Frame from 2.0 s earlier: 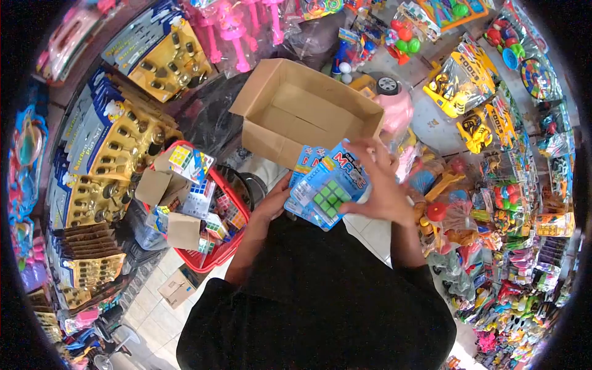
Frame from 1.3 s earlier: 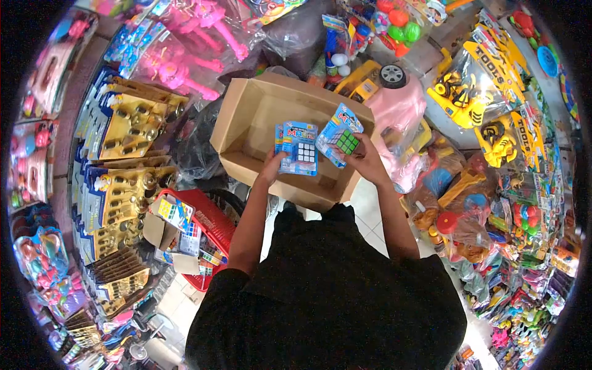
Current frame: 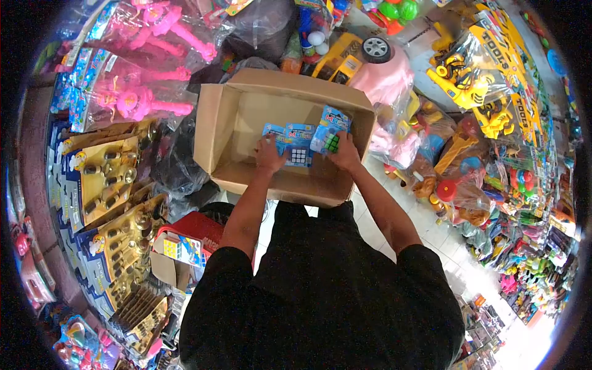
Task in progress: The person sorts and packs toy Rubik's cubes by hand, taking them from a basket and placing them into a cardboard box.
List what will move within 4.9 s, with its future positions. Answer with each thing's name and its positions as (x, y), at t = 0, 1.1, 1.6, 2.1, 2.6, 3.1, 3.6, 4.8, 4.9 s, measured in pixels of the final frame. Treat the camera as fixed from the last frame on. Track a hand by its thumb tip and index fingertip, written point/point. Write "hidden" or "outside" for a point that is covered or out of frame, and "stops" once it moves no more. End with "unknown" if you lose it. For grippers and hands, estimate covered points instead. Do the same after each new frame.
blue cube pack, green face: (330, 131) (331, 162) (330, 145) stops
left hand: (287, 152)/(273, 136) (278, 161)/(267, 143) (279, 150)/(266, 133) (223, 156)/(212, 141) (228, 174)/(222, 171) (231, 175)/(225, 172) (235, 174)/(224, 168) (305, 260)/(303, 254) (305, 270)/(303, 264)
right hand: (328, 153)/(339, 134) (344, 165)/(359, 149) (351, 169)/(362, 155) (352, 157)/(360, 139) (360, 136)/(363, 126) (352, 135)/(364, 123) (358, 157)/(376, 145) (321, 279)/(314, 272) (320, 280)/(313, 273)

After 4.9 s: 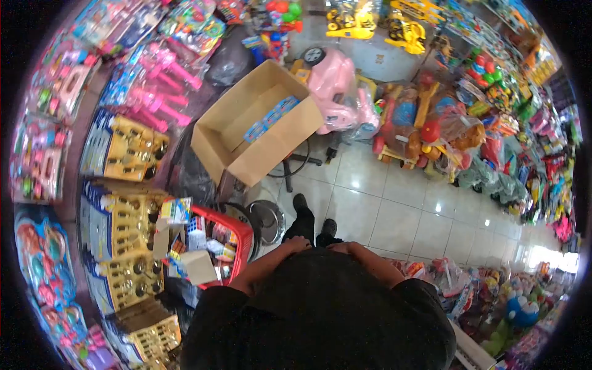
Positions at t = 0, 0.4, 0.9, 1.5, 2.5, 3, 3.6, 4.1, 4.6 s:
blue cube pack, blue face: (197, 266) (197, 266) (197, 266) (196, 266) (198, 277) (185, 291) (177, 303) (166, 295) (179, 292)
blue cube pack, green face: hidden (162, 243) (162, 243) (162, 243) (162, 243) (163, 242) (162, 241) (169, 264) (198, 269)
left hand: (310, 248)/(309, 245) (302, 268)/(304, 262) (262, 279)/(263, 272) (189, 289)/(187, 288) (181, 296)/(175, 285) (174, 303)/(171, 298) (171, 317)/(167, 311) (159, 309)/(154, 304) (172, 306)/(164, 289)
right hand: (332, 260)/(323, 256) (324, 264)/(316, 263) (267, 265)/(269, 262) (203, 289)/(190, 274) (199, 281)/(185, 267) (160, 268)/(150, 260) (142, 265)/(142, 263) (125, 285)/(129, 285) (147, 287)/(148, 286)

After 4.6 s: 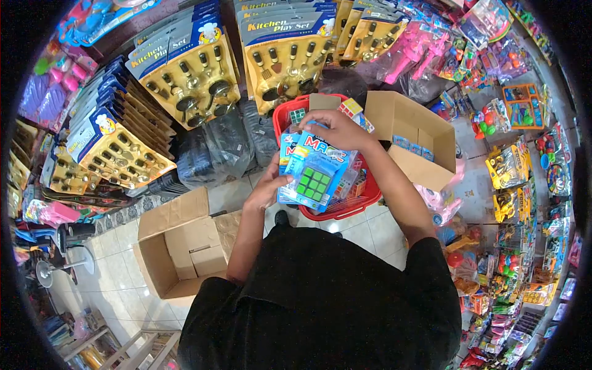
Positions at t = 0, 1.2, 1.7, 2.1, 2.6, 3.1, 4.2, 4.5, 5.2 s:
blue cube pack, blue face: (288, 168) (281, 156) (393, 195) (415, 208) (432, 180) (427, 141) (379, 139) (387, 134) (390, 132)
blue cube pack, green face: (315, 173) (305, 147) (403, 198) (421, 208) (435, 180) (427, 145) (381, 150) (387, 146) (389, 145)
blue cube pack, green face: hidden (390, 184) (441, 220) (446, 231) (462, 197) (454, 152) (430, 154) (428, 155) (433, 154)
left hand: (293, 176)/(289, 149) (303, 163)/(291, 138) (412, 211)/(413, 189) (433, 222)/(433, 202) (449, 189)/(447, 174) (444, 149)/(439, 136) (390, 147)/(378, 129) (397, 145)/(394, 126) (400, 142)/(397, 124)
right hand: (307, 128)/(301, 127) (427, 174)/(423, 171) (466, 204)/(472, 194) (472, 223)/(472, 216) (475, 207)/(483, 187) (468, 160)/(473, 147) (441, 152)/(439, 144) (438, 153)/(438, 146) (442, 151)/(443, 146)

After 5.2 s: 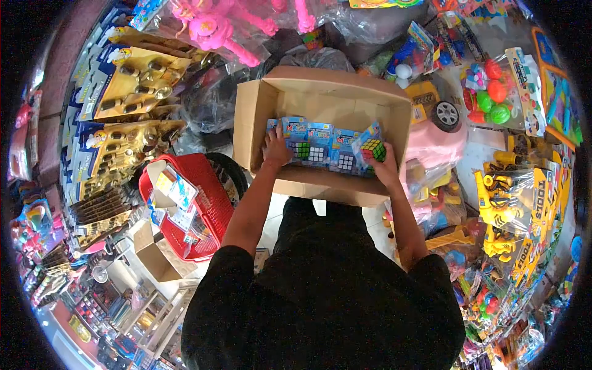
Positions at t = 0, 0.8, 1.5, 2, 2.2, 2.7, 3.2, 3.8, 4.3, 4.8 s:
blue cube pack, blue face: (276, 137) (281, 139) (281, 139) (281, 139) (281, 139) (281, 139) (281, 139) (285, 140) (319, 118) (344, 111)
blue cube pack, green face: (296, 141) (292, 138) (319, 129) (309, 134) (312, 136) (333, 134) (367, 139) (361, 139) (361, 138) (367, 138)
blue cube pack, green face: (370, 148) (374, 121) (365, 128) (364, 118) (362, 120) (367, 114) stops
left hand: (288, 151)/(282, 124) (294, 156)/(294, 133) (325, 145)/(317, 125) (316, 149)/(307, 129) (318, 152)/(309, 131) (352, 144)/(329, 133) (380, 156)/(370, 144) (287, 155)/(285, 140) (332, 125)/(313, 111) (346, 105)/(334, 104)
right hand: (367, 157)/(378, 143) (376, 141)/(378, 120) (377, 141)/(370, 126) (377, 134)/(370, 117) (372, 128)/(367, 112) (376, 118)/(379, 102) (396, 129)/(400, 117) (365, 145)/(370, 130) (369, 139)/(375, 128) (369, 146)/(374, 138)

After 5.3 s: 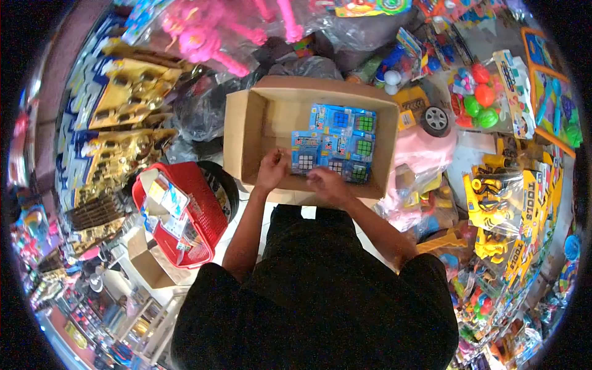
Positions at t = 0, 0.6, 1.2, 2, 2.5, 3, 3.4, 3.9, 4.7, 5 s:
white cube pack, yellow face: (167, 195) (167, 195) (167, 195) (164, 194) (173, 239) (155, 242) (141, 231) (129, 227) (133, 223) (122, 228)
blue cube pack, white face: hidden (152, 197) (152, 197) (152, 197) (152, 197) (152, 197) (150, 195) (150, 195) (149, 222) (136, 218)
left hand: (288, 155)/(289, 157) (277, 249)/(276, 248) (229, 276)/(235, 272) (148, 239)/(146, 234) (142, 234)/(135, 227) (142, 258)/(142, 243) (134, 251)/(131, 237) (123, 245)/(122, 233) (131, 248)/(131, 233) (124, 248)/(124, 236)
right hand: (311, 183)/(311, 176) (302, 235)/(308, 225) (236, 252)/(239, 246) (153, 210)/(149, 191) (166, 255)/(155, 243) (157, 267)/(139, 261) (147, 236)/(136, 226) (132, 224)/(130, 221) (116, 236)/(115, 229) (160, 231)/(149, 223)

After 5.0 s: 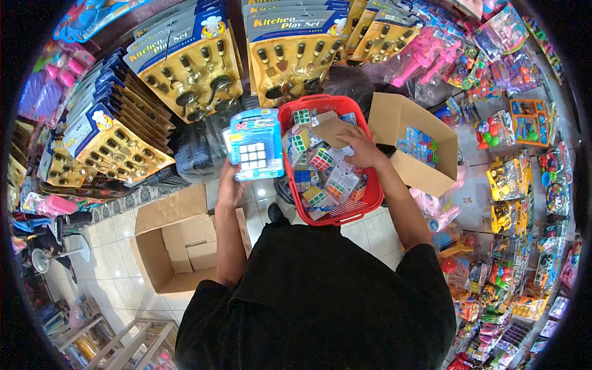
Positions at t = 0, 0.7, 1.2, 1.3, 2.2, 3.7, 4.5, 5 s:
white cube pack, yellow face: (229, 143) (244, 132) (375, 167) (383, 177) (412, 158) (395, 126) (403, 131) (408, 134)
blue cube pack, white face: (255, 145) (273, 136) (382, 176) (389, 186) (410, 168) (401, 139) (408, 136) (418, 138)
blue cube pack, white face: (334, 130) (377, 134) (436, 195) (443, 200) (466, 186) (420, 147) (423, 149) hidden
left hand: (238, 165)/(241, 150) (262, 156)/(262, 140) (393, 193)/(394, 176) (400, 202)/(399, 189) (431, 172)/(430, 169) (422, 135)/(413, 131) (430, 132)/(421, 128) (431, 139)/(424, 132)
right hand: (347, 153)/(340, 136) (404, 123)/(398, 120) (449, 169)/(451, 163) (450, 182)/(454, 175) (464, 200)/(468, 181) (425, 156)/(420, 149) (426, 155)/(422, 148) (444, 135)/(441, 126)

